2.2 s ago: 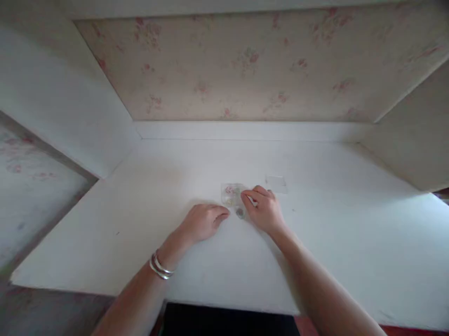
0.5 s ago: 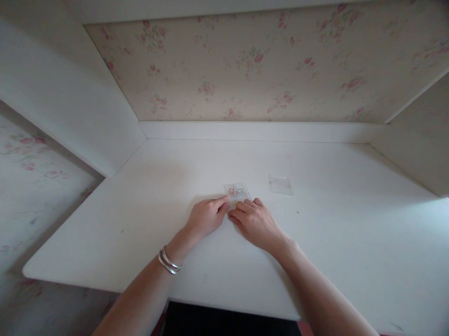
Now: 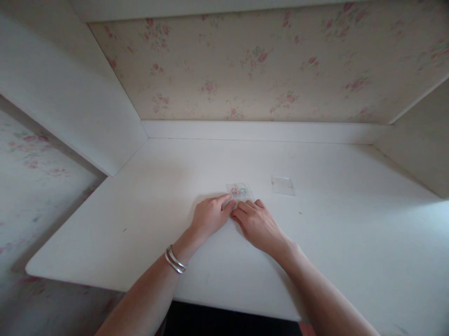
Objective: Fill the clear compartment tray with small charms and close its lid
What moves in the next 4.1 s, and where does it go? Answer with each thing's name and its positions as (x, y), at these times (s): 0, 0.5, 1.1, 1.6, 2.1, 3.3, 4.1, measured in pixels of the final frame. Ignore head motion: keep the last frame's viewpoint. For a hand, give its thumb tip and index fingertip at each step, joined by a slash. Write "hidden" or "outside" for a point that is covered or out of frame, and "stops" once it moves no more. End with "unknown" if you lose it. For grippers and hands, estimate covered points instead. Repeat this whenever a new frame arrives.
left hand: (234, 202)/(231, 197) (231, 201)/(233, 200) (232, 210)/(230, 218) (234, 218)/(233, 223) (232, 205)/(232, 205) (233, 209)/(233, 209) (246, 218)/(247, 216)
right hand: (236, 216)/(234, 217) (236, 217)/(235, 221) (244, 204)/(240, 205) (256, 193)/(252, 194) (261, 191)/(255, 191) (253, 213)/(246, 216) (260, 197)/(254, 196)

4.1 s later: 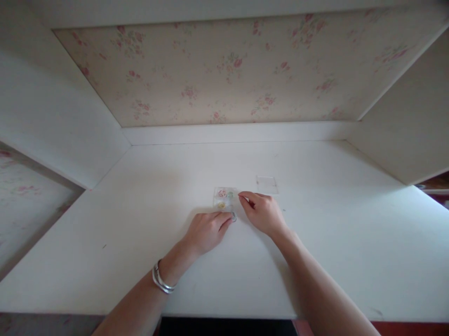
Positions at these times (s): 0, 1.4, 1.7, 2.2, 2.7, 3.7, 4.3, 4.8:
left hand: (231, 221)/(233, 218) (220, 210)/(223, 208) (220, 211)/(223, 208) (224, 217)/(227, 212) (221, 217)/(227, 213) (230, 225)/(234, 222) (228, 214)/(233, 212) (223, 213)/(226, 208)
right hand: (244, 198)/(238, 198) (239, 219)/(237, 226) (237, 218)/(237, 227) (240, 206)/(235, 206) (240, 205)/(235, 206) (250, 202)/(242, 201) (247, 206)/(240, 205) (242, 221)/(235, 224)

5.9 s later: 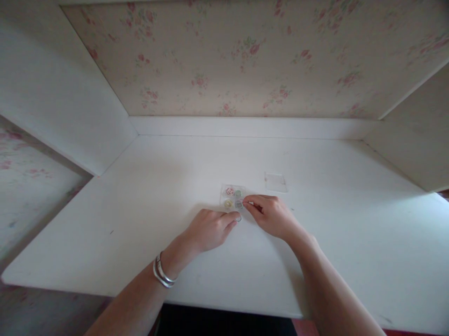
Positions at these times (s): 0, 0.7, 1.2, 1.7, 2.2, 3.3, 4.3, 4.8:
clear plastic lid: (276, 182) (276, 182) (276, 182) (278, 184) (274, 181) (234, 190) (236, 195) (234, 196)
dark ring charm: (239, 218) (237, 217) (238, 212) (239, 206) (239, 206) hidden hidden hidden
left hand: (234, 224)/(239, 218) (235, 224)/(233, 224) (239, 211)/(238, 208) (221, 198)/(221, 196) (219, 197)/(219, 194) (235, 210)/(223, 180) (227, 207)/(228, 190) (226, 206)/(229, 192)
right hand: (249, 205)/(242, 206) (250, 197)/(246, 199) (254, 194)/(247, 195) (273, 182)/(272, 179) (270, 184)/(274, 174) (251, 192)/(245, 175) (245, 193)/(243, 190) (245, 196)/(243, 187)

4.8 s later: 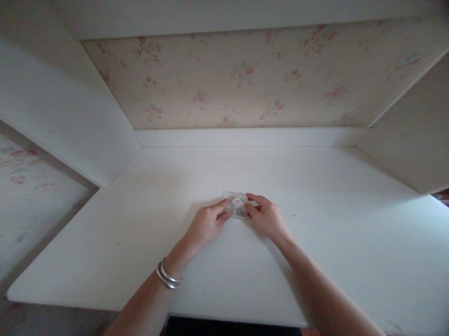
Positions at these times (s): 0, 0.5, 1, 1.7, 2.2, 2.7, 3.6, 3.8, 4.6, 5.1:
left hand: (230, 214)/(232, 200) (230, 209)/(231, 204) (231, 210)/(230, 202) (230, 211)/(232, 199) (231, 211)/(234, 199) (231, 210)/(232, 199) (236, 216)/(233, 196) (237, 216)/(233, 197) (239, 225)/(232, 197) (240, 227)/(232, 198)

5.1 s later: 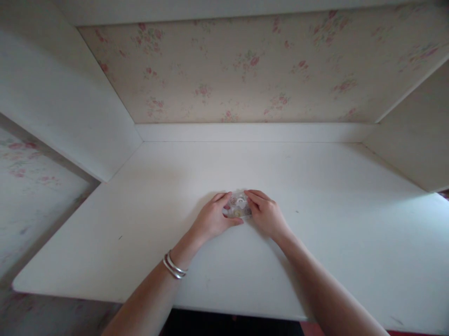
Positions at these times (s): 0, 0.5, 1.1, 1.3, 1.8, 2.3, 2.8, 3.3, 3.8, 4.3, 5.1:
clear compartment tray: (241, 204) (240, 202) (236, 195) (236, 196) (243, 200) (245, 210) (246, 216) (249, 204) (245, 197) (245, 195) (250, 187)
clear plastic lid: (241, 203) (240, 200) (236, 193) (236, 195) (243, 199) (245, 209) (246, 216) (249, 203) (245, 196) (245, 194) (250, 186)
left hand: (242, 222)/(235, 194) (241, 221)/(234, 192) (235, 201)/(226, 183) (237, 204)/(234, 189) (233, 199)/(231, 189) (235, 202)/(240, 201) (238, 204)/(243, 207) (233, 197)/(241, 203) (233, 199)/(232, 211) (231, 196)/(234, 208) (239, 202)/(238, 210)
right hand: (251, 201)/(242, 193) (252, 195)/(245, 192) (249, 195)/(240, 191) (250, 194)/(243, 189) (255, 189)/(244, 193) (254, 191)/(244, 198) (249, 196)/(244, 207) (257, 187)/(252, 198) (257, 188)/(253, 195) (257, 188)/(251, 193) (263, 187)/(257, 188)

